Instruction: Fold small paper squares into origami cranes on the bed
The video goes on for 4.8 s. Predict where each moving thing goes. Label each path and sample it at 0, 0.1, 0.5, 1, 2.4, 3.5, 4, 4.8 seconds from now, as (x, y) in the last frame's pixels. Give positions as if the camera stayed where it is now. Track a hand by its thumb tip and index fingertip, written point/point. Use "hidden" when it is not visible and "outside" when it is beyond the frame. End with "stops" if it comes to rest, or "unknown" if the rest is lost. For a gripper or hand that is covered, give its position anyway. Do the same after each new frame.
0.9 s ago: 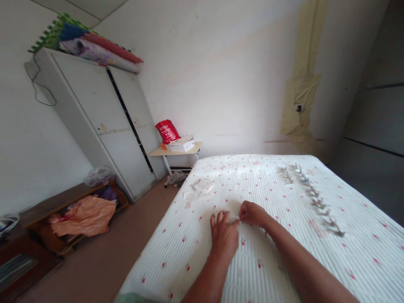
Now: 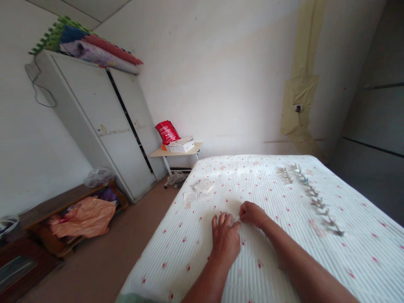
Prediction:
left hand: (236, 231)/(241, 224) (236, 231)/(241, 225) (236, 231)/(241, 226) (236, 231)/(241, 226) (236, 231)/(241, 225) (235, 232)/(240, 226) (238, 225)/(241, 225) (235, 220)/(237, 219)

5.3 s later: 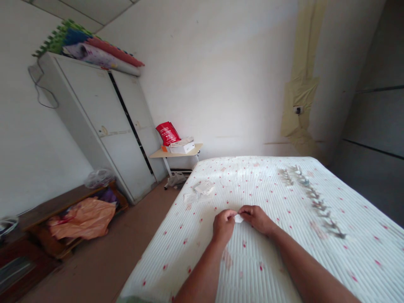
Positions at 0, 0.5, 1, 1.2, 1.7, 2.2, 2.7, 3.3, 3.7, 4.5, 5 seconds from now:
left hand: (231, 218)/(236, 214) (232, 219)/(236, 216) (231, 222)/(238, 220) (232, 224)/(238, 220) (231, 218)/(235, 219) (232, 221)/(235, 220) (233, 221)/(236, 222) (232, 226)/(238, 227) (234, 225)/(237, 221) (235, 221)/(236, 226) (234, 227)/(239, 227)
right hand: (242, 214)/(237, 217) (242, 216)/(239, 219) (244, 218)/(239, 220) (245, 219)/(239, 220) (245, 216)/(239, 219) (242, 219)/(239, 221) (243, 219)/(238, 222) (241, 220)/(238, 224) stops

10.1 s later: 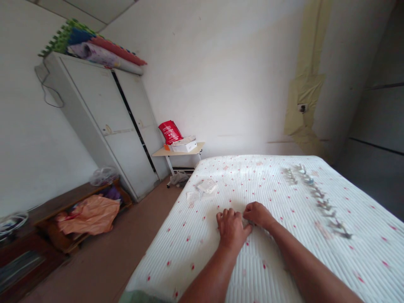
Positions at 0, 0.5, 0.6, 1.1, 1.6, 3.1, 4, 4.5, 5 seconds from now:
left hand: (249, 225)/(240, 220) (242, 225)/(242, 220) (241, 225)/(243, 219) (240, 224)/(242, 222) (237, 222)/(241, 223) (237, 228)/(239, 232) (237, 230)/(242, 229) stops

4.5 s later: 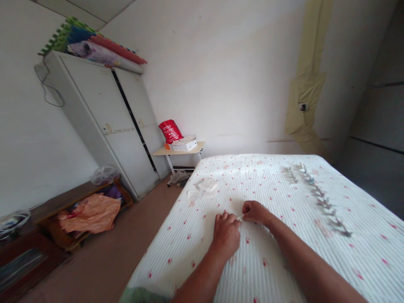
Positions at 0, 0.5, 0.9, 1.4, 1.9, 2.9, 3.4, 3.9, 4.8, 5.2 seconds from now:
left hand: (237, 228)/(242, 228) (236, 228)/(243, 225) (236, 226)/(242, 224) (235, 226)/(242, 223) (236, 221)/(237, 220) (234, 220)/(238, 220) (238, 222)/(238, 220) (236, 217)/(238, 218) stops
right hand: (247, 218)/(245, 216) (245, 214)/(240, 214) (246, 215)/(241, 217) (245, 216)/(242, 218) (246, 218)/(241, 219) (243, 219)/(243, 223) (241, 218)/(245, 221) (243, 216)/(244, 219) (246, 215)/(242, 218) (243, 209)/(242, 213)

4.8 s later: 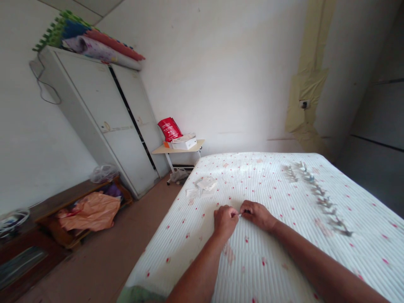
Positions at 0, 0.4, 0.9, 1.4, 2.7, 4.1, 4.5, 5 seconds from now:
small white origami paper crane: (240, 215) (241, 212) (241, 210) (237, 211) (237, 215) (234, 209) (237, 210) (237, 211)
left hand: (235, 216)/(237, 216) (234, 214)/(236, 215) (235, 213)/(236, 214) (236, 213)/(236, 214) (239, 214)/(238, 216) (234, 208)/(233, 209) (235, 211)/(235, 212) (236, 212)/(235, 214)
right hand: (246, 214)/(241, 217) (242, 208)/(241, 212) (244, 214)/(241, 212) (244, 212)/(239, 212) (241, 212)/(237, 213) (239, 207)/(238, 209) (237, 208)/(240, 213) (238, 210)/(239, 214)

